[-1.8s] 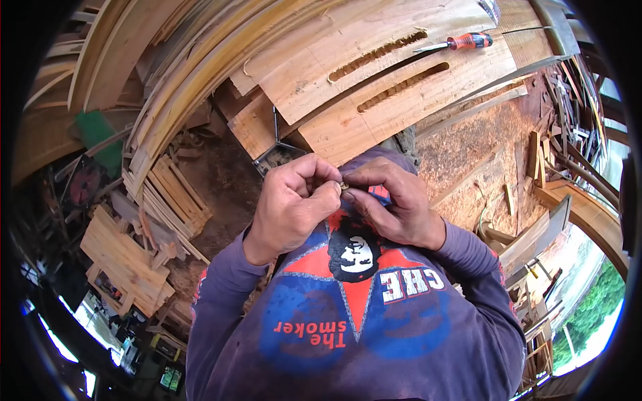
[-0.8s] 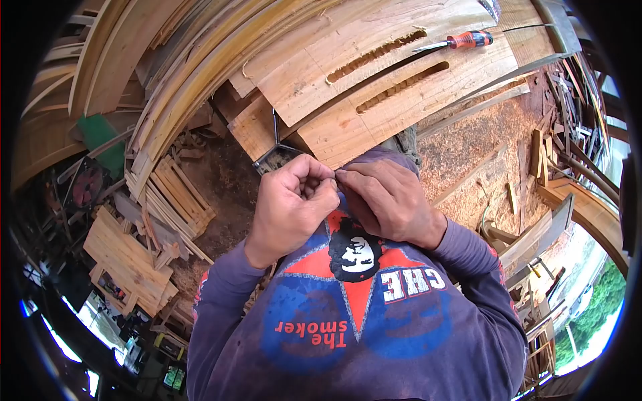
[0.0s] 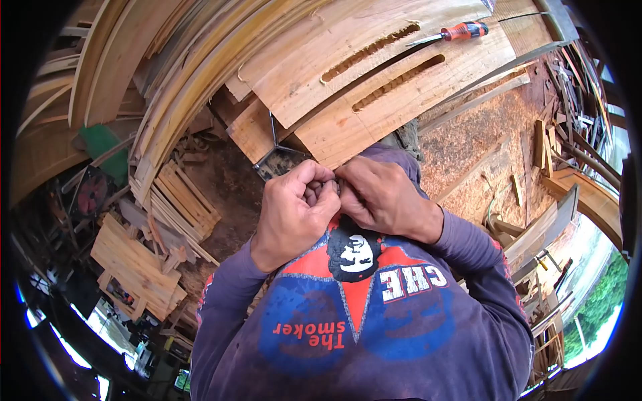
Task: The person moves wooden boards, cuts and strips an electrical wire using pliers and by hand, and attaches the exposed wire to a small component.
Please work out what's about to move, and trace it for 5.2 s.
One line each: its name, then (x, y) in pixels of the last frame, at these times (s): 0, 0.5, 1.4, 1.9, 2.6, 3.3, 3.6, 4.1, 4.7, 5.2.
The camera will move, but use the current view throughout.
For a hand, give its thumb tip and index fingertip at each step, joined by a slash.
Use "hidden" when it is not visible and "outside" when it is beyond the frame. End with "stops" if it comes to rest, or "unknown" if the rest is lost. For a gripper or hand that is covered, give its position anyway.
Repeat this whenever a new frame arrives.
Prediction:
small dark metal component: (336, 179) (348, 176) hidden hidden hidden (193, 344) (182, 342) (166, 340) (150, 325) hidden
left hand: (332, 184)/(330, 185) (342, 175)/(340, 175) (319, 228)/(326, 223) (342, 298)/(353, 292) (236, 333)/(236, 327) (195, 345)/(195, 341) (184, 342)/(184, 340) (168, 339)/(168, 339) (151, 325)/(152, 325) (140, 311)/(141, 311)
right hand: (342, 192)/(346, 182) (354, 179)/(353, 177) (336, 224)/(319, 219) (354, 290)/(339, 295) (234, 331)/(227, 333) (191, 345)/(190, 346) (180, 343)/(180, 344) (167, 341)/(164, 342) (150, 327)/(149, 326) (137, 294)/(137, 292)

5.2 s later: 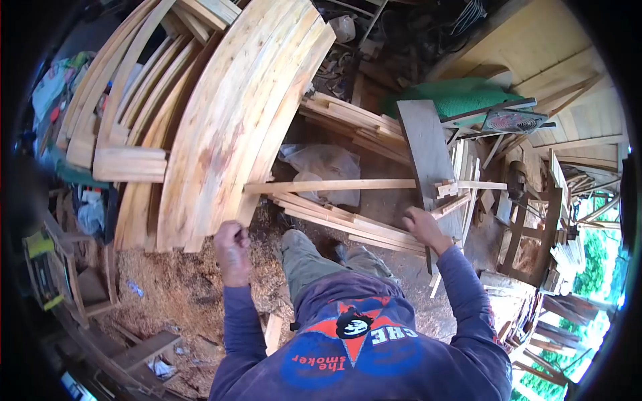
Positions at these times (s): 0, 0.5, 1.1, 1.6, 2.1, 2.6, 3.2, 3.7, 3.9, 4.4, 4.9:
small dark metal component: hidden hidden hidden hidden hidden hidden hidden hidden hidden (226, 324) outside
tangled bundle of wires: hidden hidden hidden (342, 52) (311, 59) (339, 50) (381, 14) (282, 55) (267, 169) (238, 311) outside
red electrical wire: hidden hidden hidden hidden hidden hidden hidden (284, 26) (263, 130) (213, 307) (216, 394)
left hand: (234, 223)/(238, 225) (184, 98)/(185, 102) outside (258, 6)/(254, 3) (260, 6)/(255, 4) (260, 0)/outside outside (280, 38)/(291, 41) (256, 123)/(266, 125) (222, 330)/(227, 321) outside
right hand: (406, 221)/(407, 216) (401, 280)/(403, 283) (358, 84)/(359, 85) (334, 57)/(333, 55) (325, 51)/(325, 50) (353, 55)/(352, 58) (392, 20)/(388, 20) (325, 57)/(318, 57) (297, 159)/(288, 160) (180, 280)/(168, 288) (182, 373)/(186, 367)

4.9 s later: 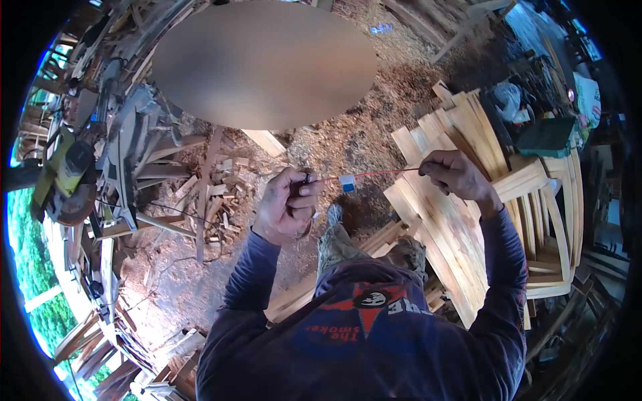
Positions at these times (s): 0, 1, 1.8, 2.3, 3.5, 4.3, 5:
small dark metal component: (304, 181) outside outside (529, 1) (577, 67) (572, 64) (577, 75)
tangled bundle of wires: (305, 219) (431, 7) outside (530, 8) (576, 69) (570, 69) (572, 73)
red electrical wire: (366, 173) (465, 24) outside (539, 17) (583, 81) (578, 80) (581, 88)
yellow and black pliers: hidden hidden hidden hidden (588, 87) (581, 94) (584, 70)
left hand: (300, 172)/(306, 180) outside outside (528, 0)/(530, 2) (577, 65)/(578, 67) (571, 63)/(573, 65) (576, 74)/(578, 76)
right hand: (425, 167)/(424, 175) (490, 62)/(486, 67) (530, 52)/(525, 52) (570, 88)/(567, 92) (567, 134)/(567, 138) (570, 128)/(567, 133) (568, 81)/(567, 84)

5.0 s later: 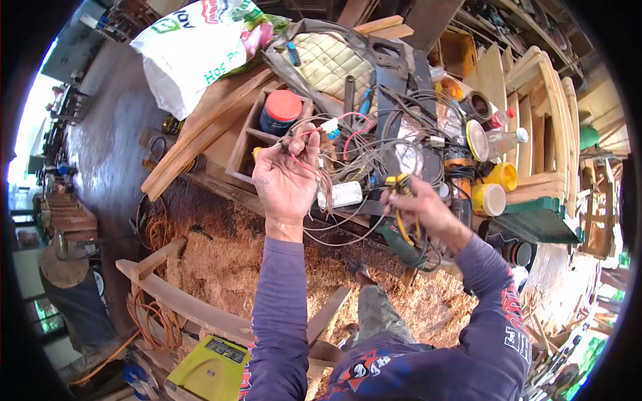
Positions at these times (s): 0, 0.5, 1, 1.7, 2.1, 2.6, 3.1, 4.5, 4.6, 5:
small dark metal component: (285, 144) (324, 156) (285, 153) (296, 165) (309, 158) hidden hidden hidden hidden hidden
tangled bundle of wires: (323, 180) (348, 188) (324, 186) (332, 192) (338, 186) (355, 174) (347, 160) stops
red electrical wire: (351, 115) (387, 133) (352, 132) (354, 144) (367, 138) (386, 154) (423, 193) (448, 229) (425, 270) (419, 354)
yellow and black pliers: (401, 195) (433, 169) (414, 162) (387, 156) (405, 147) (423, 165) (419, 218) (476, 275) (453, 305) outside
left hand: (275, 143)/(289, 141) (314, 153)/(325, 153) (277, 152)/(286, 154) (288, 165)/(299, 162) (302, 154)/(311, 156) (333, 142)/(339, 144) (334, 124)/(335, 132) (397, 206)/(391, 210) (417, 251)/(413, 256) (410, 356)/(413, 358)
right hand: (392, 194)/(387, 183) (398, 171)/(388, 160) (388, 181)/(380, 168) (366, 170)/(359, 164) (373, 162)/(374, 158) (405, 191)/(407, 186) (410, 235)/(418, 221) (462, 261)/(458, 244) (445, 288)/(438, 276) (432, 368)/(427, 362)

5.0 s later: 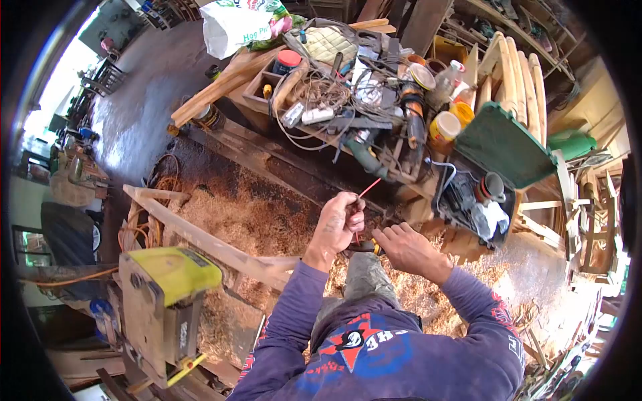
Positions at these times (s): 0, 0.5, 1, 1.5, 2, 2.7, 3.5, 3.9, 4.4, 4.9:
small dark metal component: hidden hidden (533, 352) (550, 362) (578, 324) (596, 298) (598, 312) (603, 310) hidden hidden
red electrical wire: (363, 194) (475, 301) (538, 358) (551, 370) (579, 330) (597, 301) (598, 314) (603, 311) (606, 302) hidden
yellow and black pliers: (371, 247) (476, 335) (541, 367) (547, 380) (575, 337) (594, 308) (596, 318) (602, 314) (606, 305) hidden
left hand: (353, 196)/(357, 201) (461, 302)/(463, 305) (538, 351)/(536, 355) (556, 362)/(552, 363) (582, 323)/(580, 324) (599, 296)/(597, 297) (601, 310)/(600, 311) (605, 309)/(605, 310) unknown
right hand: (389, 249)/(381, 235) (468, 338)/(466, 336) (540, 362)/(540, 360) (551, 373)/(550, 373) (570, 341)/(579, 337) (593, 310)/(597, 308) (596, 317)/(595, 319) (603, 312)/(601, 315) (607, 302)/(605, 304) unknown

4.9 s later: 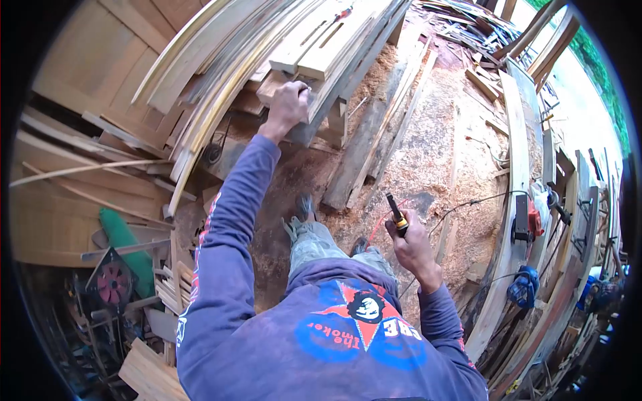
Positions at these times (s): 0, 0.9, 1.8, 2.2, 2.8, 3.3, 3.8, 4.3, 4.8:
red electrical wire: (382, 219) (330, 66) (339, 68) (337, 75) (321, 55) (330, 55) (340, 55) (358, 63) (315, 59)
yellow and black pliers: (399, 220) (336, 73) (357, 79) (403, 94) (384, 97) (356, 75) (361, 66) (372, 80) (407, 100)
left hand: (307, 90)/(306, 88) (321, 64)/(324, 67) (335, 48)/(326, 70) (333, 59)/(320, 72) (315, 46)/(315, 56) (315, 26)/(325, 45) (336, 41)/(329, 57) (347, 40)/(335, 57) (292, 38)/(289, 44)
right hand: (388, 222)/(397, 215) (339, 77)/(339, 67) (341, 83)/(348, 72) (414, 87)/(402, 99) (373, 96)/(379, 92) (346, 78)/(351, 69) (356, 56)/(356, 68) (358, 72)/(362, 82) (420, 82)/(408, 94)

